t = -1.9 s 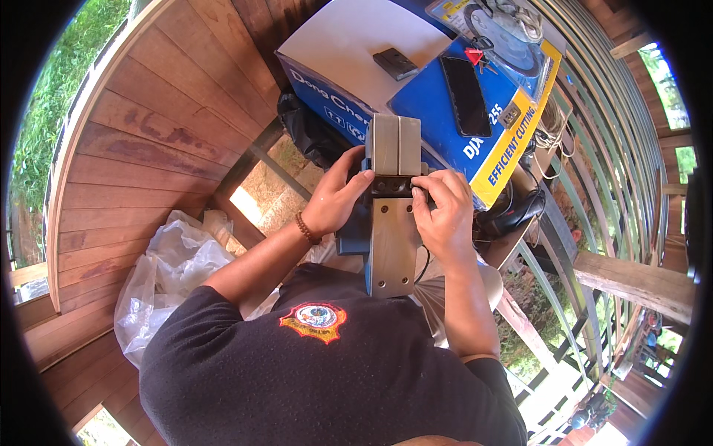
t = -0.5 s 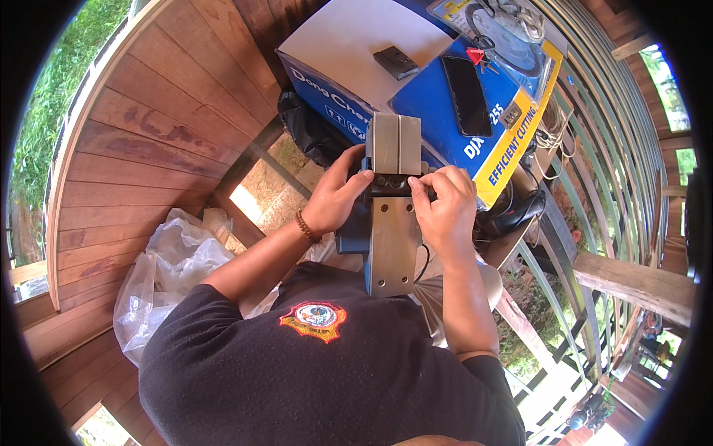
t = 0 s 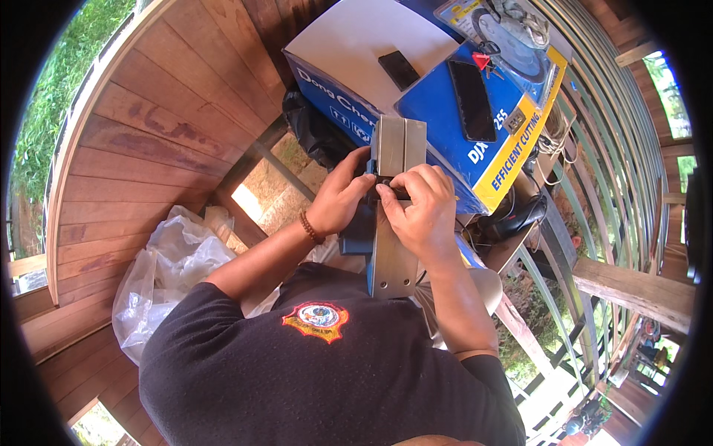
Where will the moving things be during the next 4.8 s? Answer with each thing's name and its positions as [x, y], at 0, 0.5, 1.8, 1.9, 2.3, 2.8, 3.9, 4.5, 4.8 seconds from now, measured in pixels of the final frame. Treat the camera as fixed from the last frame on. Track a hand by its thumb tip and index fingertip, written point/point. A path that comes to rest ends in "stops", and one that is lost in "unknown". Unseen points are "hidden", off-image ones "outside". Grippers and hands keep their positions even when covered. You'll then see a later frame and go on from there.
right hand: [385, 190]/[394, 189] [388, 190]/[394, 186] [385, 186]/[398, 186] [385, 184]/[398, 186] [383, 183]/[396, 186] [383, 185]/[395, 186] [383, 182]/[392, 185] [423, 160]/[435, 149] [585, 313]/[619, 181]

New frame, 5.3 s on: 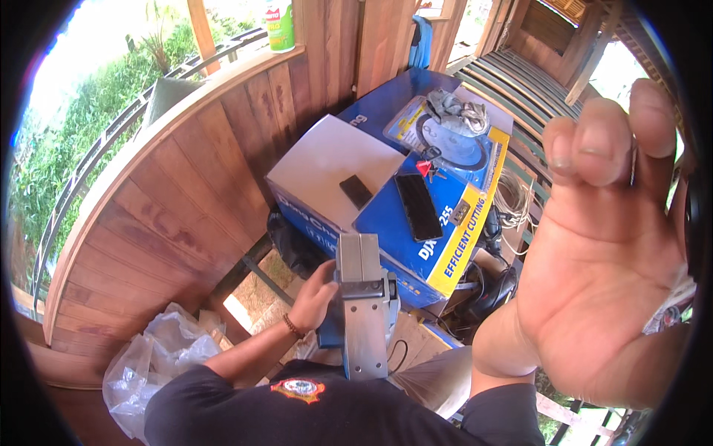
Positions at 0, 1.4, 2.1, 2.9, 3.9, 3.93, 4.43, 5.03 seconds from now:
blue and silver electric planer: [364, 303] [361, 305] [341, 304] [322, 299] [317, 252] [316, 251] [337, 306] [370, 304]
left hand: [333, 286]/[336, 263] [342, 290]/[338, 260] [317, 281]/[325, 259] [295, 265]/[298, 252] [331, 242]/[336, 231] [331, 242]/[336, 230] [308, 280]/[310, 261] [357, 293]/[340, 259]
right hand: [568, 284]/[569, 221] [366, 305]/[362, 295] [336, 291]/[343, 290] [501, 316]/[501, 318] [435, 277]/[438, 273] [437, 277]/[439, 274] [453, 318]/[454, 320] [424, 305]/[423, 298]

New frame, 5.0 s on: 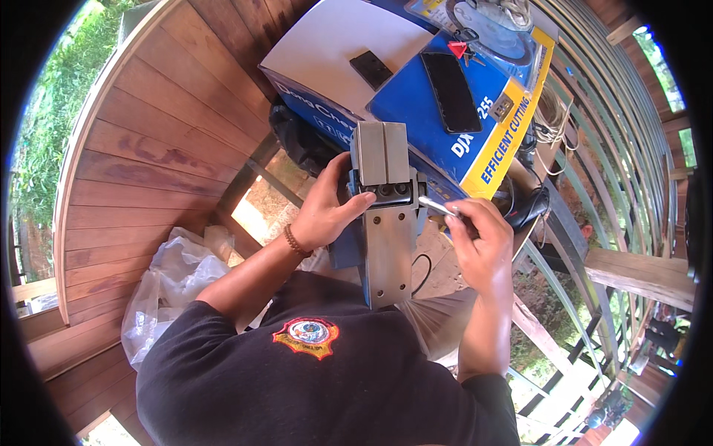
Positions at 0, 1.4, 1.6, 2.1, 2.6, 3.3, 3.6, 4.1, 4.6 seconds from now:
small silver T-handle socket wrench: [442, 210] [415, 193] [415, 191] [420, 190] [422, 184] [415, 193] [403, 197] [385, 190] [383, 189]
right hand: [453, 219]/[453, 211] [433, 206]/[418, 191] [421, 195]/[415, 176] [426, 198]/[427, 176] [421, 197]/[421, 170] [434, 195]/[422, 183] [424, 202]/[410, 188] [411, 203]/[386, 190] [384, 202]/[378, 171]

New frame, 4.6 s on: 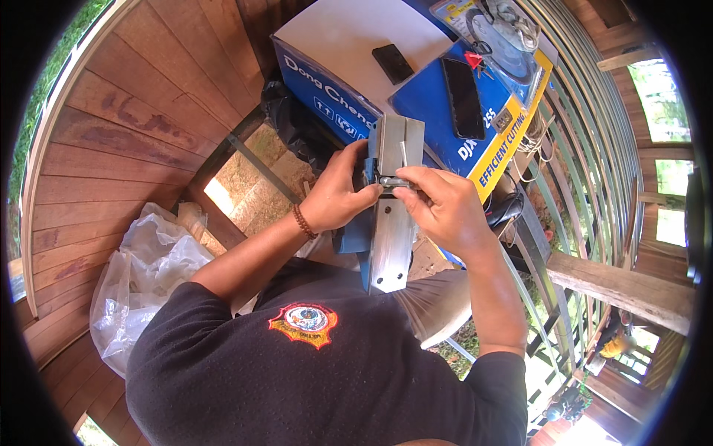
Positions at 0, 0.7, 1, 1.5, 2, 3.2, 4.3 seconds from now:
small silver T-handle socket wrench: [400, 182] [402, 180] [397, 182] [397, 181] [401, 179] [404, 183] [463, 198]
right hand: [399, 195]/[398, 164] [411, 189]/[404, 165] [404, 188]/[402, 161] [409, 182]/[403, 162] [416, 197]/[402, 164] [424, 192]/[413, 168] [464, 208]/[464, 200]

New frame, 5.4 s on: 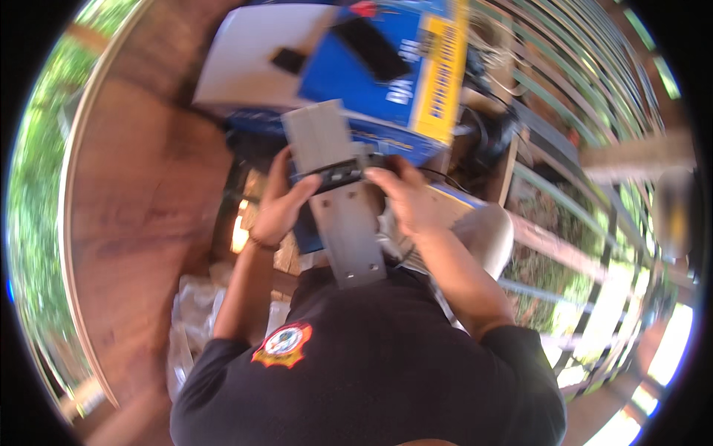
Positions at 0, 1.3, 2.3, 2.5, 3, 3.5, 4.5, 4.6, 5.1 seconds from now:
blue and silver electric planer: [340, 194] [240, 226] [235, 238] [234, 238] hidden hidden [258, 338] [270, 346] [303, 369]
long tarnished T-handle wrench: hidden hidden hidden hidden [473, 166] [473, 147] hidden hidden hidden
left hand: [314, 179]/[299, 146] [212, 209]/[200, 193] [202, 220]/[194, 203] [198, 219]/[191, 203] unknown
right hand: [369, 169]/[372, 158] [495, 198]/[497, 190] [478, 163]/[473, 157] [475, 178]/[466, 165] [487, 173]/[484, 165] [488, 138]/[486, 137] [443, 199]/[444, 202] [438, 197]/[440, 200] [433, 188]/[436, 187]

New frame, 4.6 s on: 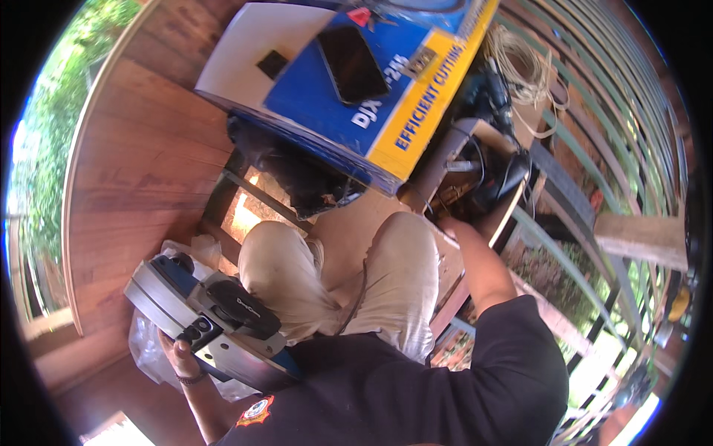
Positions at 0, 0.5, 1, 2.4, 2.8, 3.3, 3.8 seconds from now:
blue and silver electric planer: [212, 323] [234, 353] [227, 347] [219, 347] [220, 346] [222, 338] [218, 341]
left hand: [176, 345]/[165, 312] [205, 382]/[189, 348] [197, 367]/[186, 326] [193, 366]/[179, 321] [195, 363]/[180, 319] [199, 354]/[181, 312] [196, 354]/[179, 317]
right hand: [429, 227]/[433, 230] [427, 216]/[433, 215] [410, 207]/[414, 205] [372, 204]/[374, 202] [371, 205]/[373, 203] [362, 208]/[364, 207] [343, 212]/[345, 211]

